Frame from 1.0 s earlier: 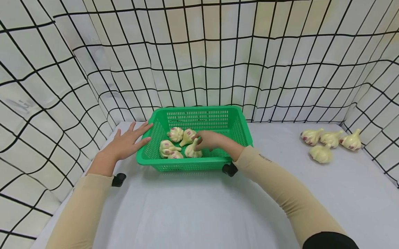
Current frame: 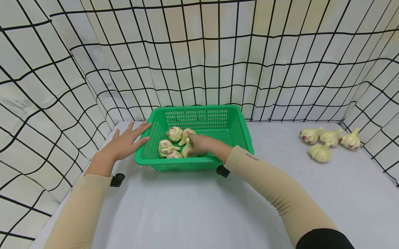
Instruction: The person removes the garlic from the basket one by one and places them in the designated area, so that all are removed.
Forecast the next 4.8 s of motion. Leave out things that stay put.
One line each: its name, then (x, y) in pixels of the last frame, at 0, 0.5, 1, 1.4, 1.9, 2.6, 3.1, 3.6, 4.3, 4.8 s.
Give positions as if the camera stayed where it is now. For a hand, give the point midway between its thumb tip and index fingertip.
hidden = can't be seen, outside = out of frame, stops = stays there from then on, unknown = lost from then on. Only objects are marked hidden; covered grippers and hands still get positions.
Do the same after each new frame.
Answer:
garlic bulb: (188, 150) (191, 145) (197, 142) (203, 140) (212, 137) (228, 134) (241, 133) (253, 132) (277, 133) (297, 135)
right hand: (180, 144) (182, 139) (189, 139) (195, 138) (204, 136) (220, 133) (233, 132) (245, 131) (268, 130) (288, 132)

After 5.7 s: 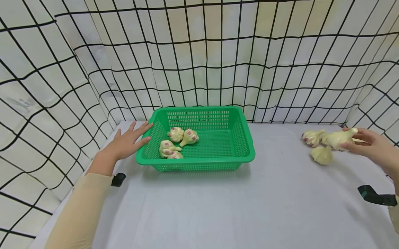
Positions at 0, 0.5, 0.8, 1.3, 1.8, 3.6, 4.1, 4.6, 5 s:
garlic bulb: (340, 140) (351, 144) (350, 148) (347, 153) (345, 156) hidden hidden (342, 156) (342, 156)
right hand: (332, 134) (348, 138) unknown

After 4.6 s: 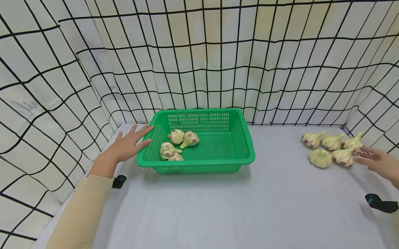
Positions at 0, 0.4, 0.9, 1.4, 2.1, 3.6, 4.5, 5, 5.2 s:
right hand: (351, 151) (354, 142) (340, 132) (313, 124) (279, 116) (211, 110) (185, 128) (180, 134) (179, 136)

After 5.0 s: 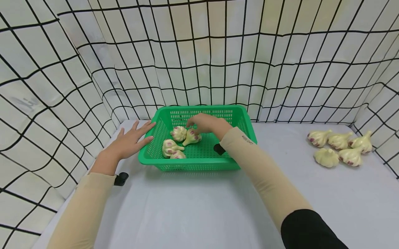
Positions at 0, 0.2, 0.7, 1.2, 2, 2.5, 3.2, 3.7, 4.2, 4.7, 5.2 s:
garlic bulb: (193, 137) (193, 137) (193, 137) (193, 137) (197, 133) (201, 129) (205, 127) (211, 124) (221, 123) (231, 123) (241, 121)
right hand: (182, 132) (182, 134) (183, 135) (184, 135) (188, 132) (193, 129) (198, 126) (205, 125) (216, 123) (226, 122) (237, 121)

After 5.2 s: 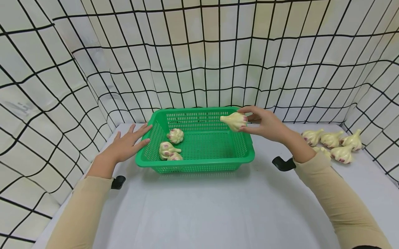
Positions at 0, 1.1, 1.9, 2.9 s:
garlic bulb: (236, 122) (273, 118) (299, 123) (335, 122)
right hand: (232, 122) (268, 120) (293, 124) (328, 125)

